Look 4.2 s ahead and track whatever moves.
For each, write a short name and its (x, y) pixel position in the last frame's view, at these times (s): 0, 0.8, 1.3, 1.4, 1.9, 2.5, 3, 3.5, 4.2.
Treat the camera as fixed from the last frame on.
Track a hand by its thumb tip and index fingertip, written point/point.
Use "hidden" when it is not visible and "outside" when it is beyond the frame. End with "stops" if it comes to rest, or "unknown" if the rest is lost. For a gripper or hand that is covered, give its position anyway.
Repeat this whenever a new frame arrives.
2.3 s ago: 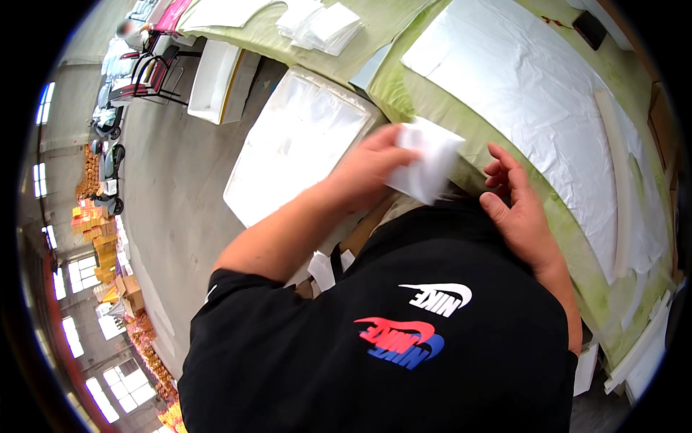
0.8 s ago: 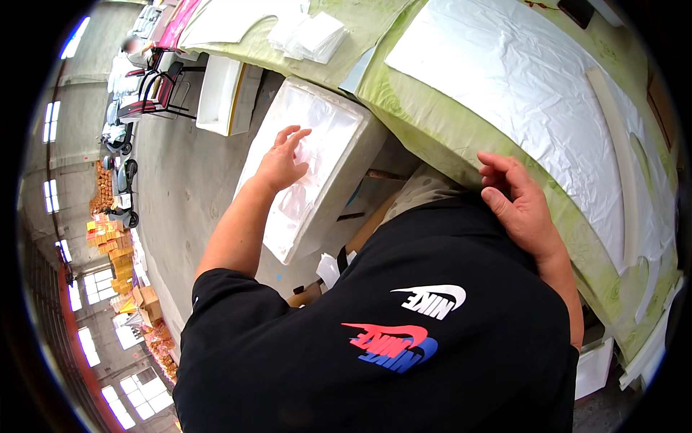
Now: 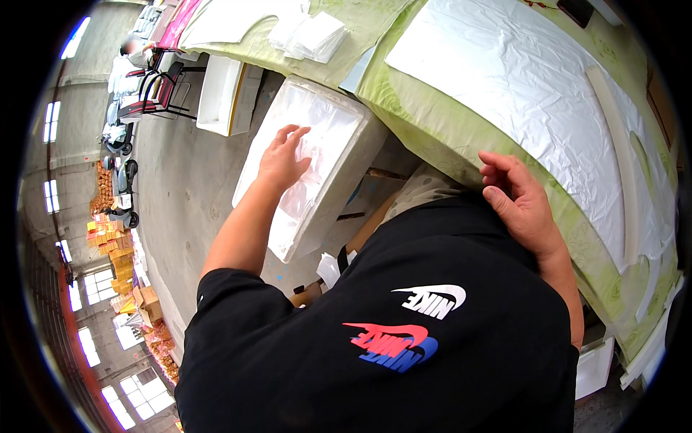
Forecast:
white foam tube: (624, 160) (615, 148) (617, 180) (612, 184) stops
thin white plastic apron sheet: (535, 95) (535, 95) (535, 95) (535, 95) (569, 132) (579, 146) (580, 124) (585, 136) (589, 132)
left hand: (306, 161)/(306, 130) (439, 174)/(448, 167) (592, 206)/(616, 197) (591, 205)/(609, 194) (602, 236)/(607, 220) (610, 222)/(612, 218) (609, 214)/(610, 207) (627, 209)/(625, 206) (650, 217)/(643, 207)
right hand: (485, 193)/(481, 157) (617, 216)/(634, 197) (575, 218)/(602, 206) (577, 218)/(602, 206) (577, 256)/(585, 249) (592, 264)/(606, 260) (596, 239)/(602, 237) (601, 249)/(611, 242) (627, 222)/(660, 216)

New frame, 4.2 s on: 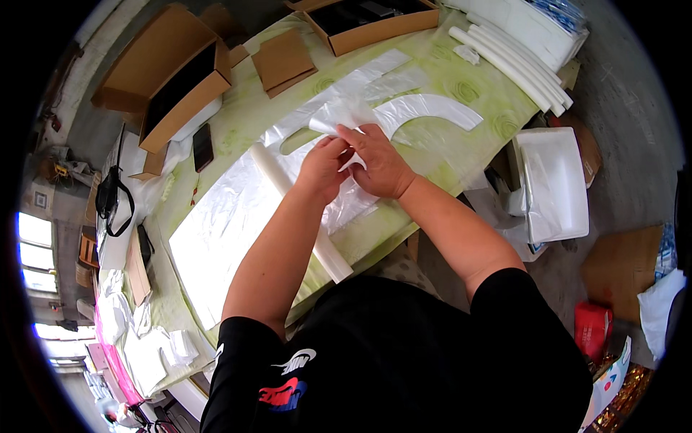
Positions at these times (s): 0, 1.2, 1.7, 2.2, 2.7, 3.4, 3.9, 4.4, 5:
white foam tube: (296, 206) (296, 206) (296, 206) (296, 206) (296, 206) (287, 215) (273, 230) stops
thin white plastic apron sheet: (324, 146) (344, 164) (354, 151) (318, 184) (311, 193) (327, 175) (322, 178) stops
left hand: (349, 134)/(350, 133) (351, 152)/(321, 122) (354, 146)/(339, 121) (228, 244)/(218, 236) (274, 237)/(261, 217) (287, 219)/(280, 185) (289, 236)/(273, 213) (288, 242)/(271, 217) (286, 238)/(266, 212)
right hand: (356, 165)/(336, 129) (376, 136)/(398, 90) (390, 118)/(422, 87) (406, 110)/(431, 90) (436, 136)/(459, 116) (315, 264)/(299, 250) (287, 206)/(280, 192) (357, 79)/(388, 56) (308, 166)/(305, 137)

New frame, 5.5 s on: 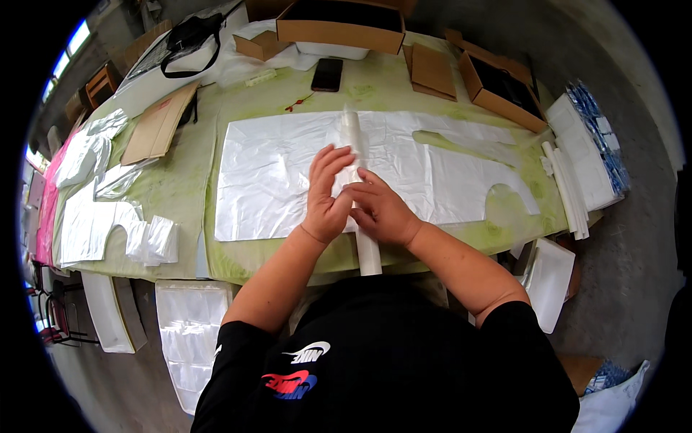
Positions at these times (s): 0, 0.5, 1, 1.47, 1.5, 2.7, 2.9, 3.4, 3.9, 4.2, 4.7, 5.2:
white foam tube: (359, 189) (324, 192) (295, 194) (290, 190) (288, 190) (207, 192) (228, 181) (345, 195) (384, 211) (392, 215) (423, 248) (453, 308)
thin white plastic apron sheet: (353, 173) (318, 178) (290, 182) (287, 184) (285, 184) (209, 183) (228, 176) (344, 191) (382, 204) (388, 206) (394, 211) (372, 191)
left hand: (348, 186)/(351, 159) (325, 191)/(328, 185) (292, 227)/(302, 211) (299, 234)/(297, 199) (297, 233)/(297, 201) (220, 181)/(197, 162) (235, 165)/(230, 158) (346, 166)/(310, 141) (339, 133)/(328, 117) (354, 138)/(347, 136) (345, 143)/(338, 141) (364, 130)/(359, 119)
right hand: (354, 212)/(344, 196) (325, 252)/(316, 249) (332, 274)/(323, 272) (343, 269)/(335, 265) (343, 268)/(336, 265) (344, 261)/(337, 255) (347, 259)/(337, 241) (357, 258)/(360, 203) (406, 269)/(398, 224) (418, 274)/(407, 230) (442, 304)/(439, 252) (476, 360)/(472, 333)

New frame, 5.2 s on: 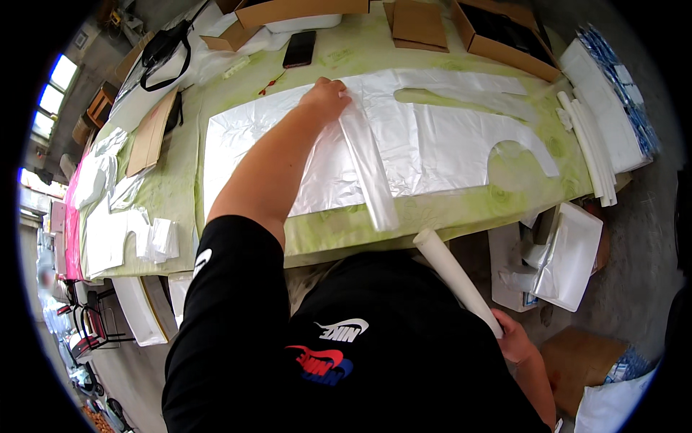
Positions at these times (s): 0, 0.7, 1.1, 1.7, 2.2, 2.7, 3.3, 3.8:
white foam tube: (461, 285) (418, 147) (449, 135) stops
thin white plastic apron sheet: (365, 160) (379, 193) (384, 198) (386, 194) (380, 168) (383, 202) (384, 165) (388, 170)
left hand: (347, 98)/(342, 87) (363, 255)/(393, 208) (373, 243)/(402, 225) (375, 228)/(377, 195) (372, 211)/(368, 178) (365, 215)/(376, 202) (366, 195)/(358, 161) (392, 213)/(390, 165)
right hand: (485, 343)/(484, 313) (466, 189)/(463, 157) (432, 227)/(420, 199) (400, 224)/(392, 201) (387, 180)/(393, 179) (391, 220)/(383, 204) (389, 180)/(398, 182) (391, 194)/(401, 176)

